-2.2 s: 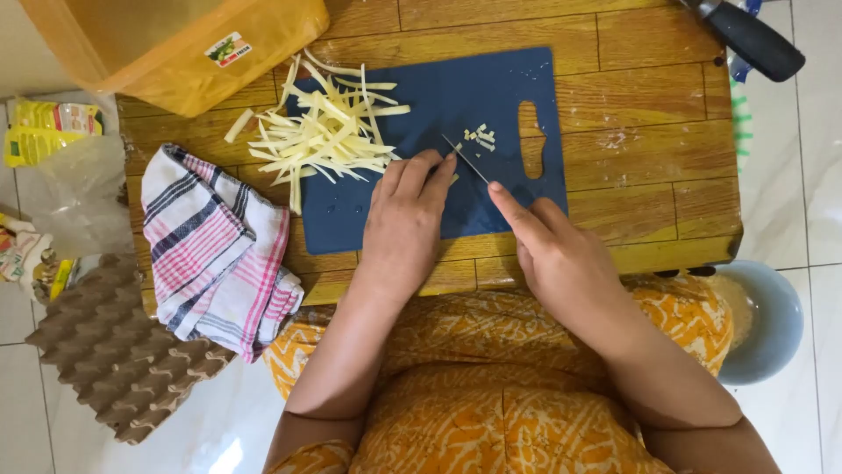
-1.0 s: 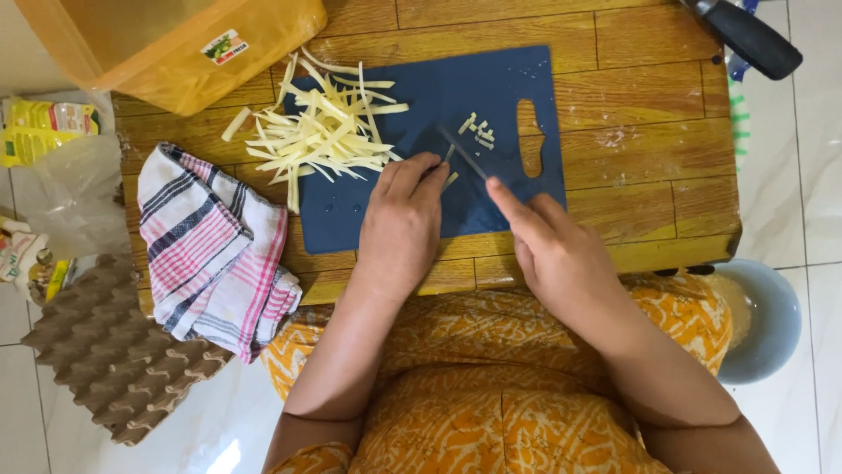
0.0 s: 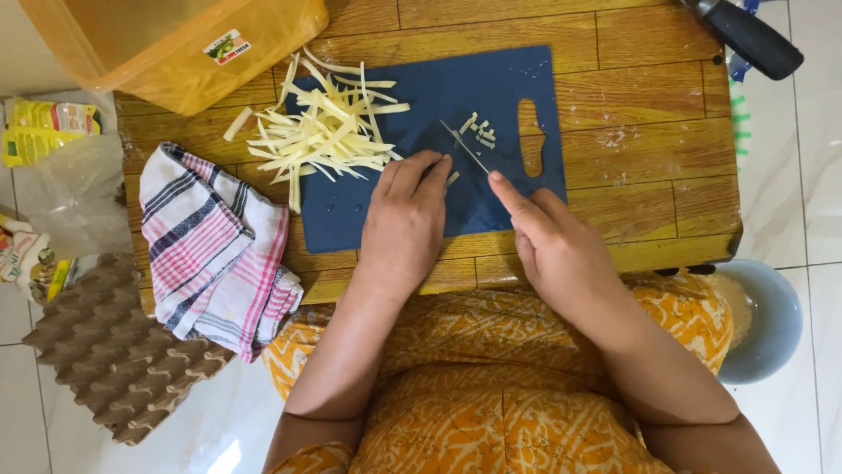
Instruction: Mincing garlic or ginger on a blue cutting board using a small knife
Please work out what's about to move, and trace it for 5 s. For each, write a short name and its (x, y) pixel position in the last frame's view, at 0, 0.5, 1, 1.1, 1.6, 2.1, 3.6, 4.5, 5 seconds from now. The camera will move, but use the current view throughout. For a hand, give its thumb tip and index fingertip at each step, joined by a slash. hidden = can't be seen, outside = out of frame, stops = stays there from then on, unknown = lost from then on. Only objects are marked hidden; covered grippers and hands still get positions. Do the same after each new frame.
small knife with green handle: (484, 169) (487, 171) (484, 179) (487, 176) (498, 175) (489, 187) (471, 187) (466, 194) (467, 197)
thin pale yellow vegetable strip: (450, 153) (448, 162) (457, 173) (461, 177) (455, 172) (450, 167) hidden hidden hidden
left hand: (434, 182)/(447, 159) (432, 181)/(444, 170) (445, 186)/(450, 152) (454, 196)/(461, 156) (465, 206)/(471, 165) (454, 189)/(454, 175) (432, 179)/(448, 174) (434, 177)/(429, 180) (434, 178)/(429, 183)
right hand: (524, 228)/(488, 173) (528, 224)/(492, 172) (523, 227)/(486, 180) (519, 226)/(488, 177) (530, 228)/(500, 180) (534, 237)/(496, 189) (515, 242)/(475, 189) (506, 245)/(471, 193) (501, 247)/(471, 199)

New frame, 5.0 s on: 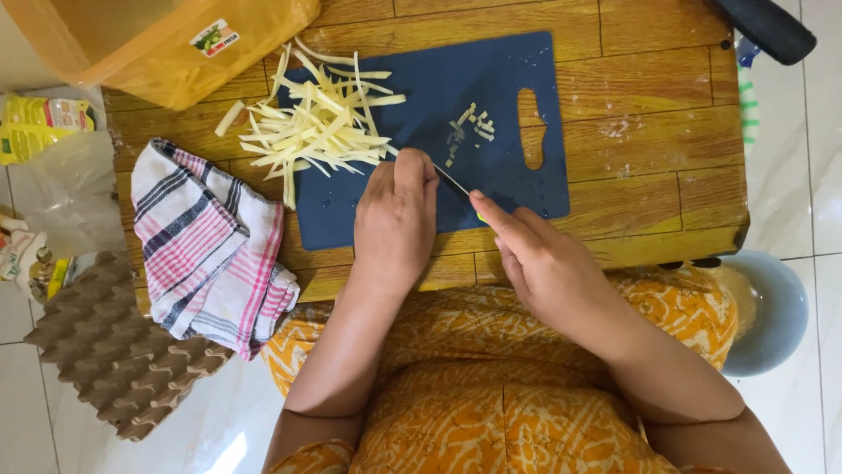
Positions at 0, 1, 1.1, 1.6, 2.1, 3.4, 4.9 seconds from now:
small knife with green handle: (466, 192) (486, 154) (499, 139) (510, 134) (502, 131) (491, 150) (463, 174)
tapered pale yellow vegetable strip: hidden (392, 146) (392, 146) (390, 129) hidden (408, 159) (426, 147)
left hand: (432, 174)/(426, 179) (377, 140)/(383, 117) (371, 128)/(374, 110) (356, 113)/(377, 96) (412, 149)/(418, 137) (479, 376)/(500, 350) (417, 160)/(416, 151)
right hand: (502, 244)/(470, 195) (525, 184)/(496, 156) (530, 175)/(502, 139) (534, 166)/(515, 120) (525, 168)/(507, 120) (510, 182)/(492, 137) (506, 225)/(474, 176)

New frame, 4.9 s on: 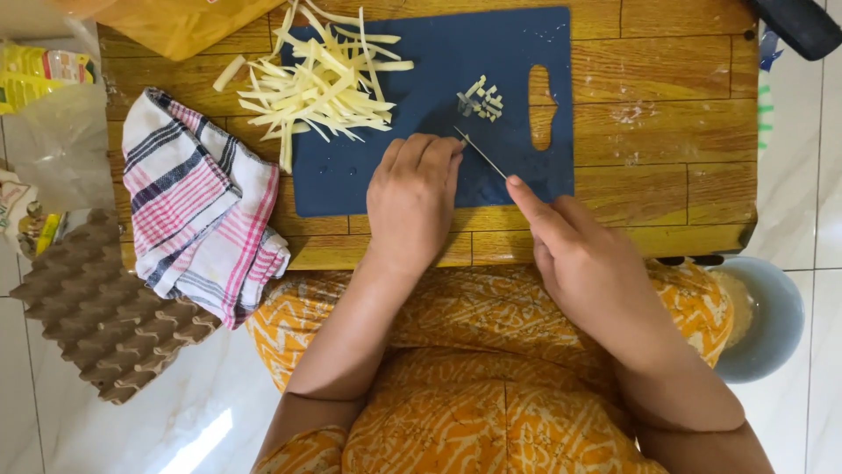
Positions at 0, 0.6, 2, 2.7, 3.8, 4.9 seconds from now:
small knife with green handle: (503, 175) (494, 173) (493, 178) (495, 167) (477, 164) (512, 152)
left hand: (451, 156)/(452, 146) (450, 155)/(451, 149) (443, 155)/(436, 145) (439, 155)/(438, 143) (440, 155)/(437, 137) (365, 147)/(367, 123)
right hand: (544, 234)/(516, 179) (539, 232)/(510, 176) (537, 240)/(506, 183) (535, 225)/(510, 171) (518, 221)/(490, 166) (541, 192)/(517, 143)

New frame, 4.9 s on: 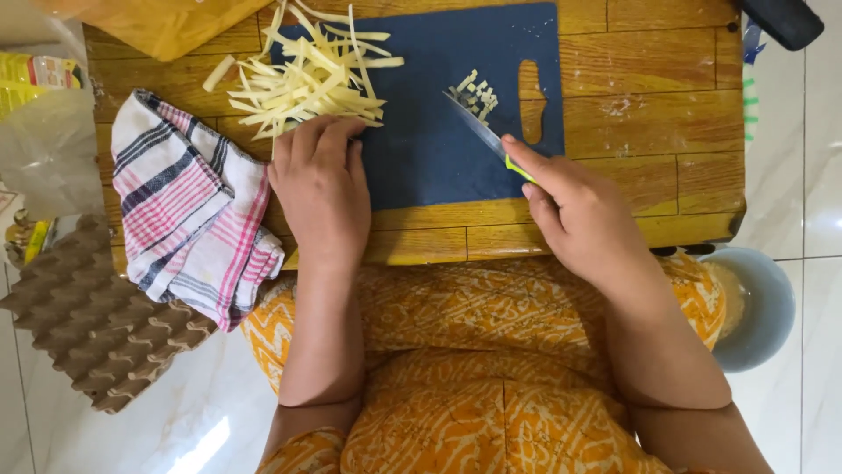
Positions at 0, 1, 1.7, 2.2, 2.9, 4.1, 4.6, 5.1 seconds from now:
small knife with green handle: (501, 150) (501, 155) (500, 153) (496, 152) (493, 143) (479, 168) (475, 170) (473, 171)
left hand: (357, 148)/(358, 124) (417, 167)/(414, 161) (420, 172)/(424, 155) (421, 174)/(423, 160) stops
right hand: (531, 189)/(506, 141) (533, 199)/(509, 152) (544, 209)/(512, 159) (536, 205)/(509, 156) (530, 201)/(504, 146) (520, 224)/(490, 171) (516, 225)/(488, 172) (513, 226)/(484, 175)

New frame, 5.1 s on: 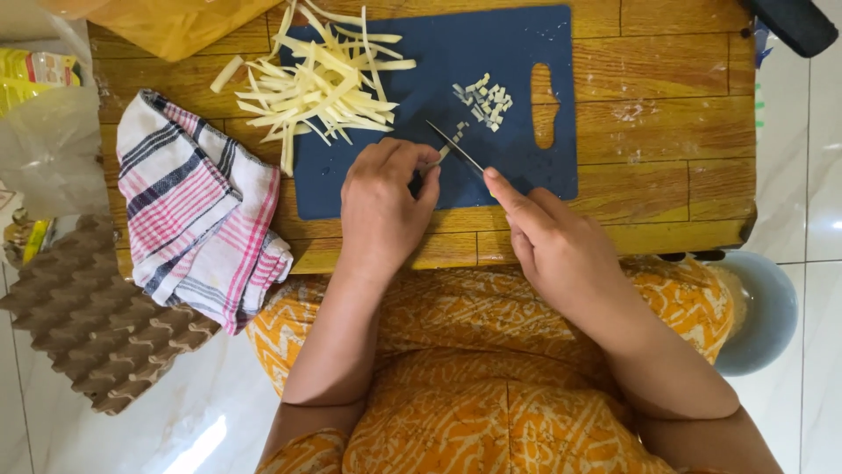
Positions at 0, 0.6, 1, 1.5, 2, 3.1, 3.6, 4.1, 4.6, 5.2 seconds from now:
small knife with green handle: (479, 167) (472, 168) (473, 175) (470, 176) (469, 181) (468, 182) (468, 183) (470, 179) (470, 187) (465, 184)
left hand: (428, 173)/(430, 159) (428, 172)/(430, 158) (430, 174)/(431, 162) (432, 173)/(433, 162) (427, 172)/(429, 167) (424, 178)/(424, 173) stops
right hand: (518, 223)/(490, 172) (513, 221)/(486, 169) (515, 231)/(485, 176) (512, 230)/(482, 178) (512, 234)/(482, 181) (514, 230)/(479, 184) (510, 224)/(482, 182) (513, 221)/(483, 178) (509, 225)/(482, 183) (510, 232)/(477, 186)

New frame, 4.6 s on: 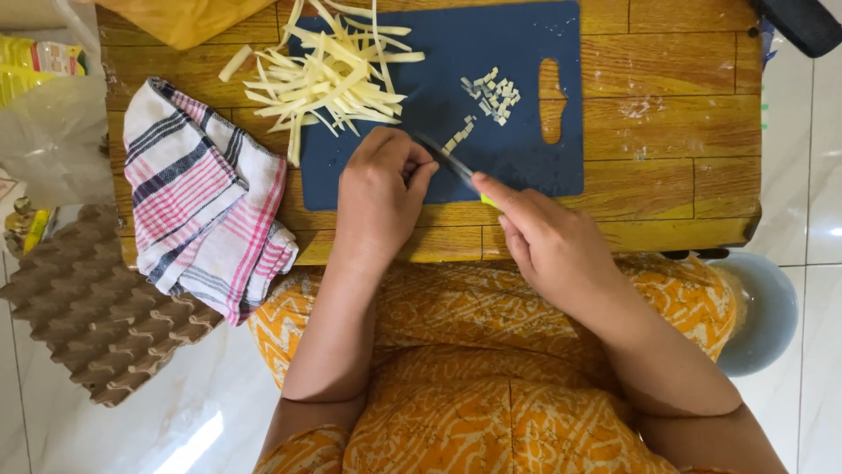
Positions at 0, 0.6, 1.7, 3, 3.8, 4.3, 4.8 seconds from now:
small knife with green handle: (471, 178) (466, 174) (493, 156) (482, 160) (476, 161) (484, 152) (479, 159)
pale yellow vegetable strip: hidden hidden (431, 131) (449, 139) stops
left hand: (425, 170)/(419, 169) (425, 166)/(419, 164) (427, 151)/(430, 121) (435, 158)/(440, 141) (435, 159)/(440, 145) stops
right hand: (509, 216)/(483, 174) (511, 223)/(478, 177) (535, 203)/(505, 160) (529, 209)/(495, 162) (526, 208)/(488, 163) (533, 204)/(495, 157) (525, 208)/(489, 162)

